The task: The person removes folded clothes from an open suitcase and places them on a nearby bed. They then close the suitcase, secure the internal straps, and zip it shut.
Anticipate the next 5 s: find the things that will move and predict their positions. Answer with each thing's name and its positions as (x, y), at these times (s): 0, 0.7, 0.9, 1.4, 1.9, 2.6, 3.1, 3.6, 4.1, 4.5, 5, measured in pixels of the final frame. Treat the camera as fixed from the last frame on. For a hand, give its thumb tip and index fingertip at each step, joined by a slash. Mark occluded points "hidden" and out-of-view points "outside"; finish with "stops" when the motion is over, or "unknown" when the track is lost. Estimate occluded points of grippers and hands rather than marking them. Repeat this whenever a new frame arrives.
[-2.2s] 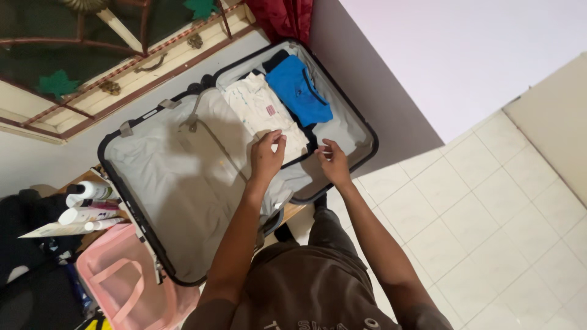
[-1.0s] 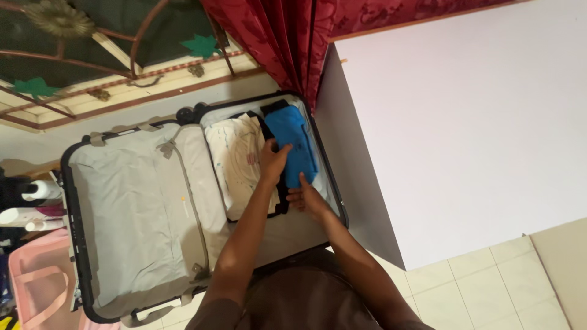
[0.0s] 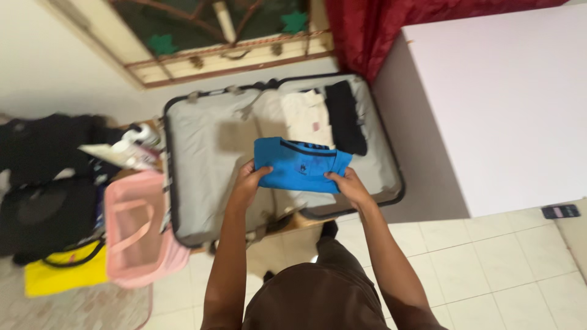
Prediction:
folded blue T-shirt: (301, 167) (166, 230) (133, 232) (87, 209) (84, 194) (88, 203) (76, 193) stops
left hand: (269, 169)/(271, 160) (113, 258)/(119, 249) (74, 262)/(82, 252) (8, 227)/(19, 223) (4, 204)/(11, 206) (46, 212)/(36, 199) (47, 209)/(41, 196) (182, 205)/(185, 196) (262, 183)/(264, 177) (310, 153)/(311, 149) (352, 122)/(352, 117)
right hand: (327, 175)/(325, 173) (174, 217)/(174, 212) (137, 215)/(137, 196) (90, 191)/(92, 189) (77, 176)/(87, 167) (54, 207)/(65, 186) (102, 204)/(110, 190) (221, 217)/(231, 207) (300, 218)/(314, 209) (342, 184)/(356, 176) (364, 151)/(377, 146)

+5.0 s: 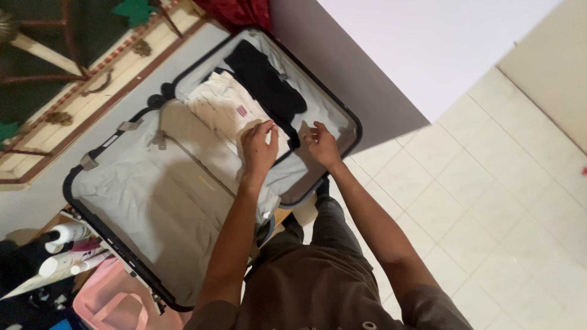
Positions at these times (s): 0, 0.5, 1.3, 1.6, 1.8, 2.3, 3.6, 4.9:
black Pink Floyd T-shirt: (267, 81) (262, 82) (268, 94) (266, 110) (259, 133) (243, 180) outside outside
left hand: (276, 127)/(273, 122) (269, 110)/(264, 107) (249, 103)/(255, 111) (239, 113)/(240, 106) (244, 133)/(235, 126) (217, 186)/(195, 164) outside outside
right hand: (307, 136)/(316, 121) (285, 110)/(291, 110) (288, 104)/(281, 87) (309, 118)/(298, 101) (301, 145)/(295, 135) (273, 192)/(272, 182) (242, 326)/(234, 314) outside

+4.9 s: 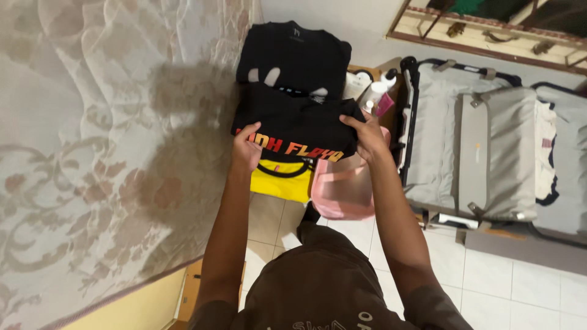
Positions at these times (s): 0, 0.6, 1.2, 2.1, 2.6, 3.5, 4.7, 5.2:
black Pink Floyd T-shirt: (295, 126) (289, 120) (297, 130) (290, 130) (287, 131) (277, 134) stops
white T-shirt with teal streaks: (545, 151) (545, 151) (545, 151) (545, 151) (545, 151) (545, 151) (545, 151) (542, 168)
left hand: (255, 127)/(256, 124) (259, 109)/(253, 112) (258, 129)/(259, 120) (281, 126)/(273, 104) (279, 128)/(268, 105) (448, 237)/(452, 229) (537, 165)/(536, 149) (553, 152)/(556, 138)
right hand: (343, 119)/(342, 109) (332, 122)/(332, 123) (341, 133)/(354, 121) (284, 132)/(303, 111) (287, 132)/(307, 112) (461, 270)/(481, 272) (571, 190)/(581, 182) (570, 142)/(576, 129)

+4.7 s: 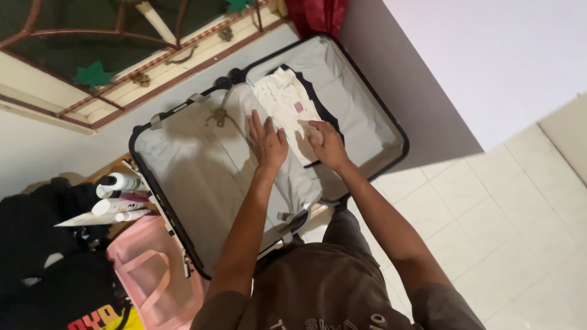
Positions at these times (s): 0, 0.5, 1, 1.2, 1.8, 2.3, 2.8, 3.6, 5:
white T-shirt with teal streaks: (290, 110) (302, 118) (305, 126) (304, 123) (305, 116) (301, 114) (284, 103) (313, 177) outside
left hand: (281, 131)/(270, 120) (279, 114)/(270, 101) (282, 122)/(272, 108) (283, 117)/(270, 106) (299, 95)/(283, 92) (295, 94)/(283, 88) (260, 105)/(258, 101) (277, 190)/(279, 175) outside
right hand: (310, 135)/(311, 122) (286, 91)/(280, 77) (273, 99)/(268, 91) (282, 93)/(277, 85) (305, 79)/(300, 66) (312, 124)/(319, 107) (318, 130)/(315, 127) (348, 187)/(344, 178) (158, 315)/(158, 307)

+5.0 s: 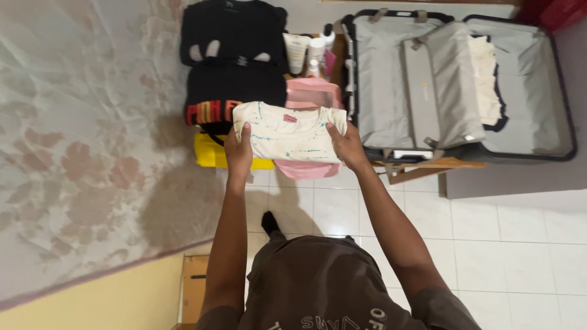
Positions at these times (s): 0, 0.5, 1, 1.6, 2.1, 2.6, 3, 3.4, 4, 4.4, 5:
white T-shirt with teal streaks: (290, 133) (253, 92) (249, 79) (242, 78) (245, 95) stops
left hand: (247, 124)/(248, 120) (208, 77)/(211, 77) (213, 66)/(213, 74) (211, 68)/(207, 66) (229, 70)/(213, 52) (334, 133)/(338, 123) (415, 148)/(419, 144) (466, 134)/(464, 130) (500, 98)/(500, 94) (515, 68)/(513, 61) (509, 54)/(511, 42)
right hand: (329, 124)/(325, 123) (287, 84)/(290, 81) (276, 71)/(296, 59) (257, 69)/(272, 58) (285, 88)/(296, 76) (368, 147)/(384, 143) (444, 181)/(460, 177) (501, 188)/(519, 184) (522, 127)/(540, 121) (530, 100)/(540, 88) (516, 57)/(528, 38)

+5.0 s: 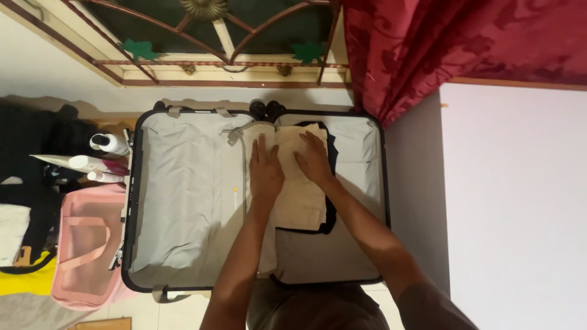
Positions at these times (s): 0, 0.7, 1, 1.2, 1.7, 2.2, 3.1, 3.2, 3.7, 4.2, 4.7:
folded plain cream T-shirt: (301, 179) (300, 182) (300, 185) (300, 183) (302, 183) (301, 186) (295, 172) (283, 173) (197, 230) (120, 288) (55, 254)
left hand: (275, 160)/(276, 146) (274, 161)/(275, 145) (273, 163)/(275, 146) (273, 163)/(274, 146) (275, 162)/(276, 145) (286, 169)/(277, 149) (280, 172)/(279, 157) (262, 177)/(264, 162) (136, 256)/(159, 231) outside/(36, 311) outside
right hand: (296, 154)/(302, 134) (291, 149)/(300, 137) (303, 151)/(298, 141) (302, 152)/(299, 141) (288, 147)/(290, 126) (299, 157)/(296, 146) (300, 194)/(343, 181) (302, 202)/(331, 190) (241, 260)/(233, 244) (144, 287)/(149, 274) (79, 237)/(84, 229)

